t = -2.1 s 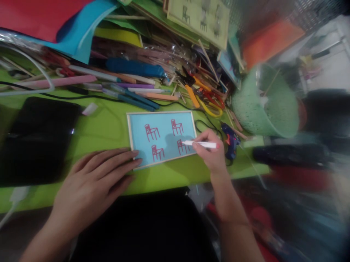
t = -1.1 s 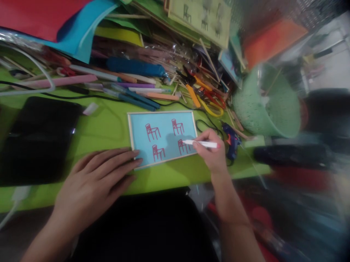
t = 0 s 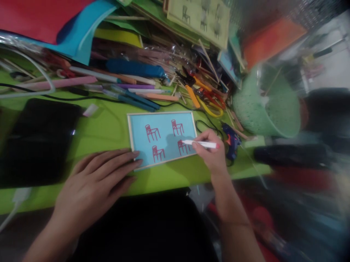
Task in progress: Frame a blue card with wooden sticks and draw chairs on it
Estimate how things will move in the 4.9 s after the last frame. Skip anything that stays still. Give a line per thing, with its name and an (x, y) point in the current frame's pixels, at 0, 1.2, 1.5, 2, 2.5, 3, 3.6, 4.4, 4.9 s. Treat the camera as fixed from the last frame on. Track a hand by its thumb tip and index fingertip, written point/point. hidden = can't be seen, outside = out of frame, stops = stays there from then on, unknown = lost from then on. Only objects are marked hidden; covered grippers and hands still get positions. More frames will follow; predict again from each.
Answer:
white marker with pink end: (200, 143) (198, 144) (200, 143) (201, 144) (223, 139) (231, 137) (223, 133) (220, 134) (213, 139)
small white marker cap: (90, 111) (90, 111) (90, 111) (90, 111) (90, 111) (90, 111) (90, 111) (148, 114) (178, 115)
left hand: (129, 173)/(141, 160) (131, 173)/(141, 161) (131, 173)/(141, 161) (131, 174)/(145, 158) (131, 171)/(142, 158) (133, 169)/(138, 156) (132, 165)/(134, 156) (123, 105)/(113, 87) (181, 126)/(178, 113)
right hand: (193, 143)/(197, 144) (190, 143)/(193, 144) (191, 142)/(195, 142) (194, 142)/(198, 143) (217, 134)/(219, 134) (225, 134)/(227, 131) (231, 133)/(223, 127) (230, 133)/(221, 129) (225, 141)/(216, 136)

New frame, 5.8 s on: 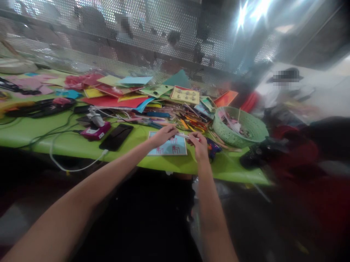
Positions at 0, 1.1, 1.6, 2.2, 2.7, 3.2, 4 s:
white marker with pink end: (185, 136) (180, 134) (156, 112) (150, 121) hidden hidden hidden
teal marker: (159, 126) (159, 126) (159, 126) (159, 126) (159, 126) (159, 126) (178, 138)
left hand: (179, 132)/(179, 129) (174, 124)/(173, 122) (160, 112)/(157, 109) (155, 125)/(152, 120) (157, 127)/(154, 122) (157, 127)/(154, 121) (170, 138)/(169, 138)
right hand: (189, 135)/(189, 136) (186, 135)/(187, 132) (191, 133)/(192, 131) (190, 134)/(191, 133) (191, 133)/(191, 133) (190, 134)/(190, 133) (178, 140)/(178, 137)

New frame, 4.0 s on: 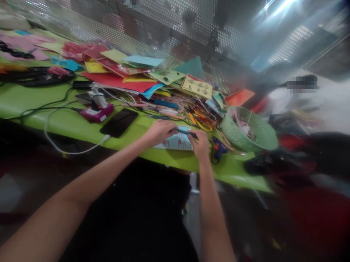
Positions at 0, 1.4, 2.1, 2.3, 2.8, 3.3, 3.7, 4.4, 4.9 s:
teal marker: (186, 132) (194, 130) (185, 127) stops
translucent gray-blue marker cap: (175, 130) (153, 134) (149, 142) (148, 143) (147, 149) stops
left hand: (178, 132)/(176, 131) (157, 131)/(155, 140) (149, 142)/(154, 144) (149, 143)/(154, 144) (143, 149)/(150, 149) (142, 151)/(151, 149) (143, 149)/(150, 149) (145, 147)/(150, 148) (144, 147)/(150, 148)
right hand: (187, 135)/(186, 132) (197, 136)/(194, 136) (190, 135)/(188, 134) stops

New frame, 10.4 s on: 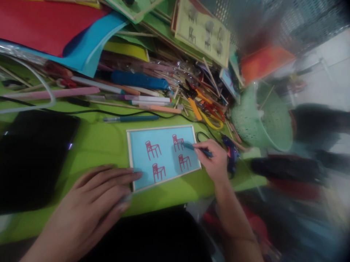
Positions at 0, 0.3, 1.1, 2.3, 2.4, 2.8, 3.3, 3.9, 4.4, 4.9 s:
teal marker: (199, 150) (198, 150) (199, 148) (205, 143) (205, 145) (199, 142) (198, 142) stops
right hand: (197, 148)/(193, 148) (196, 149)/(193, 148) (199, 147)/(195, 146) (200, 143)/(205, 141) (197, 143)/(204, 142) (192, 140)/(196, 141) (189, 140)/(194, 141) stops

